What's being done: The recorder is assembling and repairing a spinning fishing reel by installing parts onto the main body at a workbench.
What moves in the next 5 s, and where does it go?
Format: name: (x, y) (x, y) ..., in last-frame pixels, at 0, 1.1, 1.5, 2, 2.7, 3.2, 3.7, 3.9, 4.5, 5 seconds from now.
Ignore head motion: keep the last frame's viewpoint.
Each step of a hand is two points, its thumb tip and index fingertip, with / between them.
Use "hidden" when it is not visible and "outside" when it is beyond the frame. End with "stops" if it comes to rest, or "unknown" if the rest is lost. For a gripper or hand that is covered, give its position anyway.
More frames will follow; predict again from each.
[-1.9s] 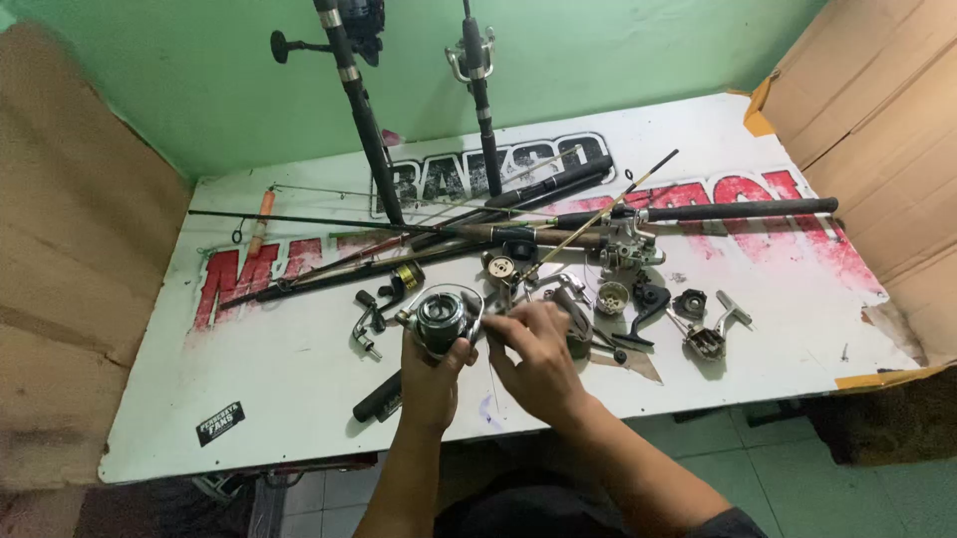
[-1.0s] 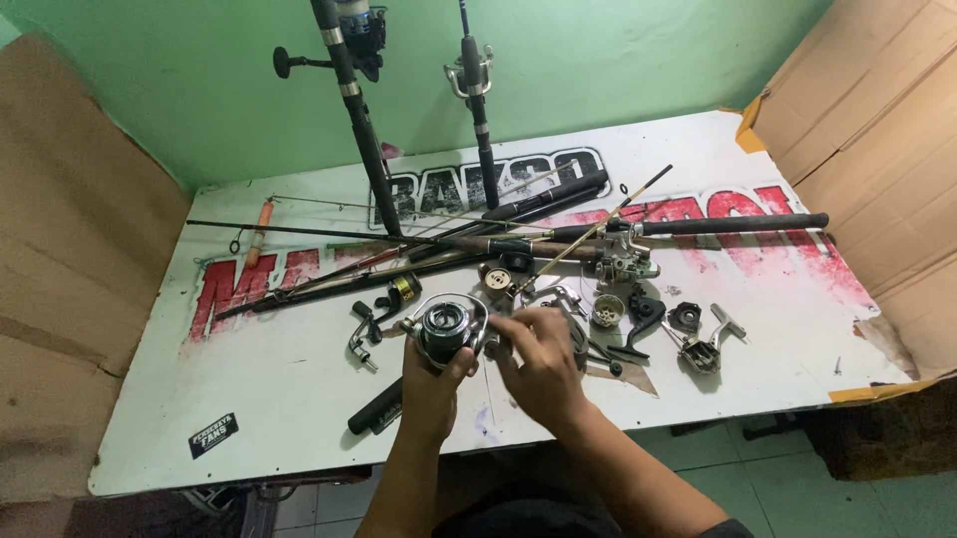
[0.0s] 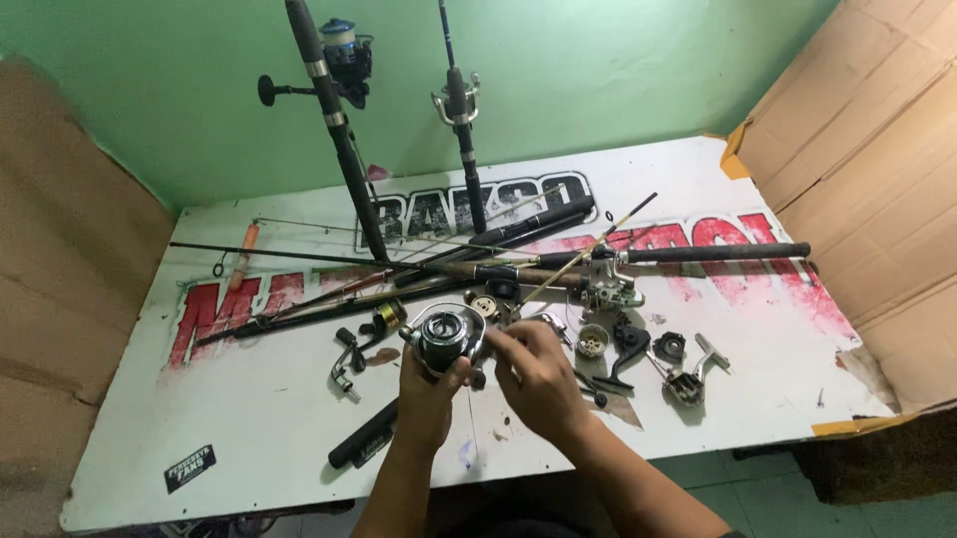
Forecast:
left hand: (462, 364)/(442, 334) (463, 347)/(445, 316) (472, 357)/(442, 324) (473, 371)/(448, 336) (471, 374)/(451, 337) (472, 375)/(451, 335) (482, 364)/(465, 327) (479, 363)/(459, 323) (476, 373)/(457, 333) (467, 373)/(447, 333)
right hand: (496, 354)/(487, 330) (500, 331)/(494, 311) (497, 353)/(481, 339) (496, 362)/(479, 345) (499, 362)/(492, 344) (495, 368)/(488, 346) (499, 354)/(497, 342) (509, 344)/(504, 330) (498, 365)/(496, 347) (489, 367)/(484, 351)

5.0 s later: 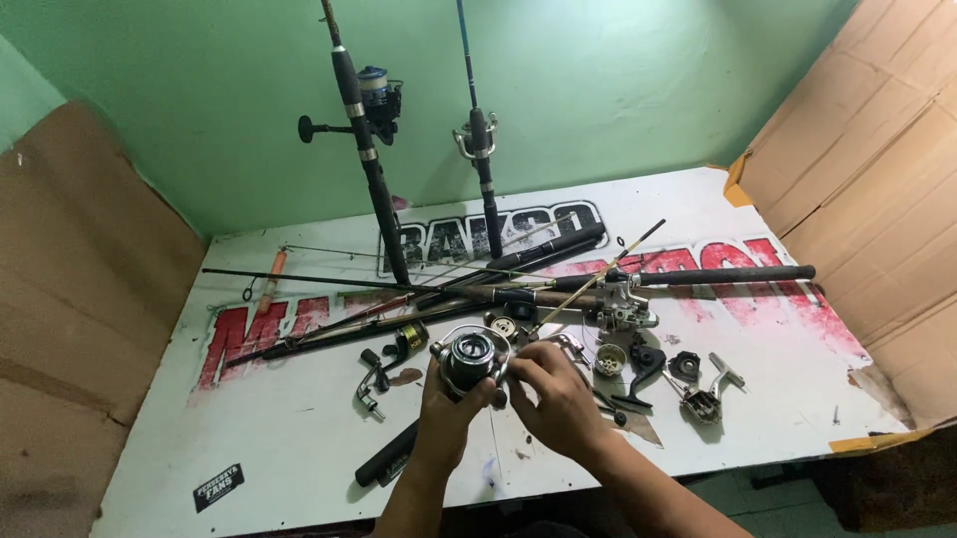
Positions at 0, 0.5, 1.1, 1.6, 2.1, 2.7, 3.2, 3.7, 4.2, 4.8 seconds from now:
left hand: (489, 387)/(468, 350) (480, 380)/(462, 348) (480, 383)/(462, 349) (479, 385)/(460, 350) (481, 384)/(459, 345) (449, 363)/(459, 342) (454, 368)/(470, 351) (453, 367)/(471, 356) (459, 360)/(475, 349) (459, 360)/(469, 344)
right hand: (510, 380)/(505, 365) (508, 376)/(501, 358) (511, 361)/(510, 342) (509, 364)/(506, 346) (509, 362)/(509, 347) (501, 380)/(503, 361) stops

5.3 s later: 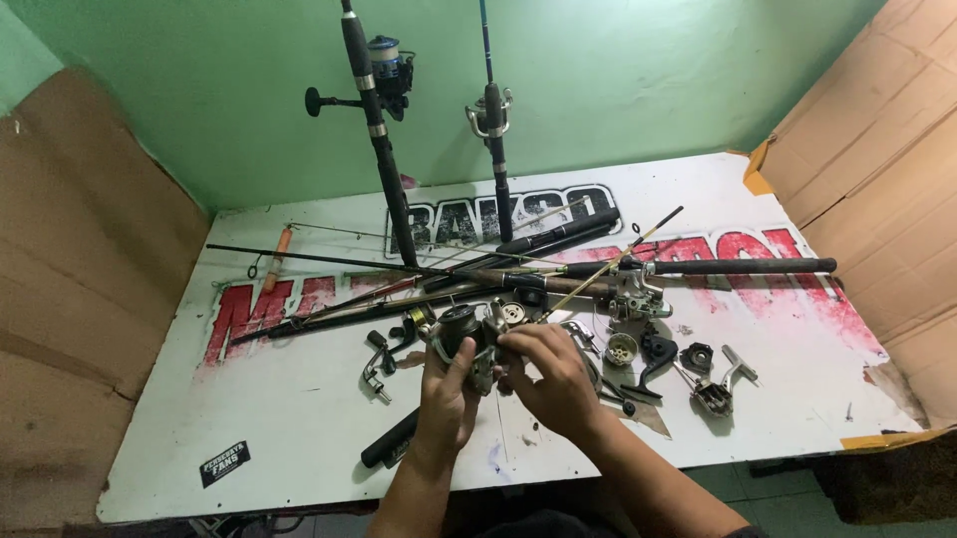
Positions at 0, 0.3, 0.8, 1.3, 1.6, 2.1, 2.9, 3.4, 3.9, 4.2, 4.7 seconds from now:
left hand: (465, 345)/(465, 324) (458, 345)/(470, 329) (471, 351)/(479, 331) (466, 349)/(478, 334) (469, 351)/(477, 338) (471, 350)/(475, 331) (484, 355)/(474, 321) stops

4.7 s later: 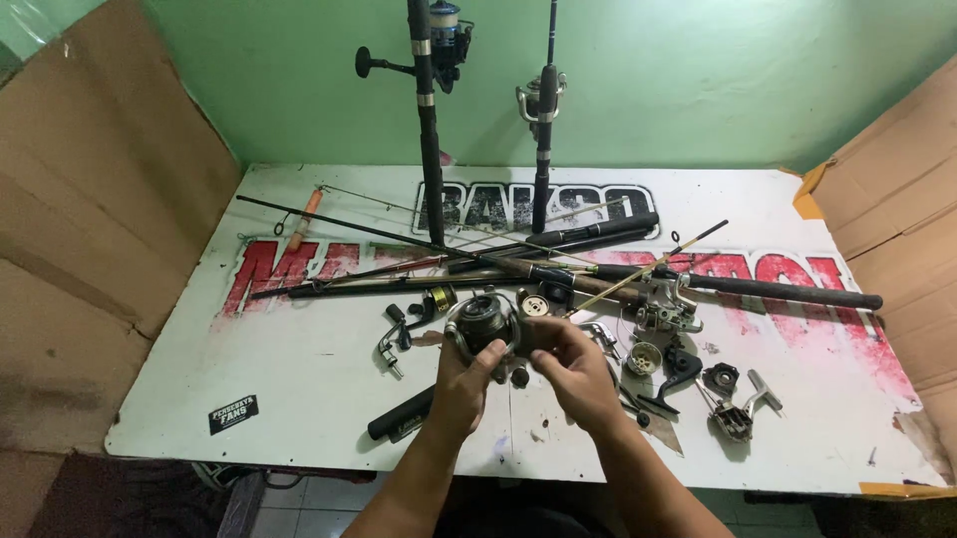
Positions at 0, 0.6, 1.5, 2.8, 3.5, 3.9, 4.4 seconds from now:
left hand: (500, 337)/(489, 312) (519, 357)/(503, 321) (511, 355)/(499, 319) (513, 355)/(498, 316) (521, 352)/(502, 315) (520, 349)/(505, 318) (490, 324)/(484, 314)

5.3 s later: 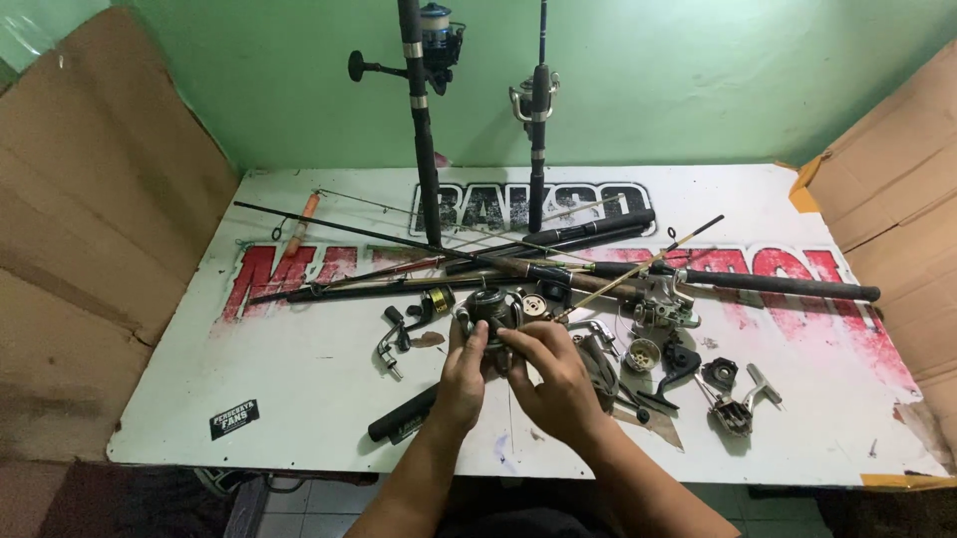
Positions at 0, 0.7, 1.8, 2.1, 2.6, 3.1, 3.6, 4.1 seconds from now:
silver and dark green spinning reel: (487, 321) (488, 321) (484, 321) (478, 322) (467, 319) (465, 318) (487, 317) (504, 303)
small dark piece of sandpaper: (496, 336) (488, 338) (495, 338) (489, 342) (503, 342) (523, 341) (529, 335) hidden
left hand: (479, 326)/(462, 312) (473, 325)/(468, 305) (479, 325)/(461, 303) (473, 322)/(459, 300) (472, 325)/(458, 305) (484, 331)/(465, 297) (494, 341)/(481, 313) (496, 317)/(486, 294)
right hand: (516, 354)/(500, 331) (517, 359)/(492, 338) (520, 354)/(498, 335) (517, 357)/(496, 340) (523, 361)/(502, 342) (520, 362)/(516, 337) (522, 346)/(526, 329) (528, 334)/(538, 320)

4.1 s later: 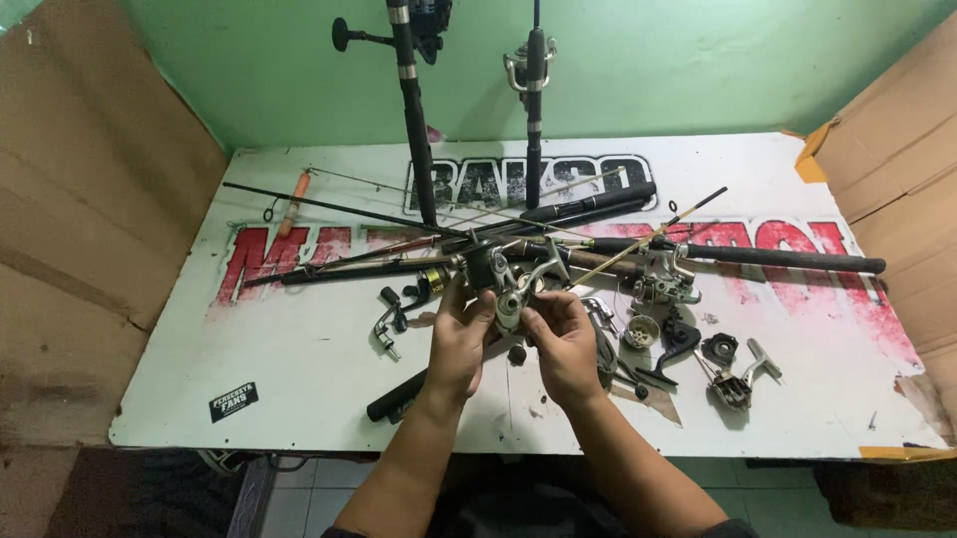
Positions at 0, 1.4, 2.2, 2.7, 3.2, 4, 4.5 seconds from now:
silver and dark green spinning reel: (499, 279) (480, 296) stops
left hand: (491, 294)/(481, 270) (487, 316)/(457, 282) (494, 316)/(466, 279) (495, 313)/(465, 274) (493, 314)/(467, 278) (492, 316)/(467, 280) (498, 318)/(479, 279)
right hand: (523, 310)/(534, 297) (520, 327)/(512, 305) (531, 316)/(522, 295) (534, 313)/(528, 287) (527, 316)/(521, 287) (529, 315)/(524, 285) (526, 316)/(529, 284)

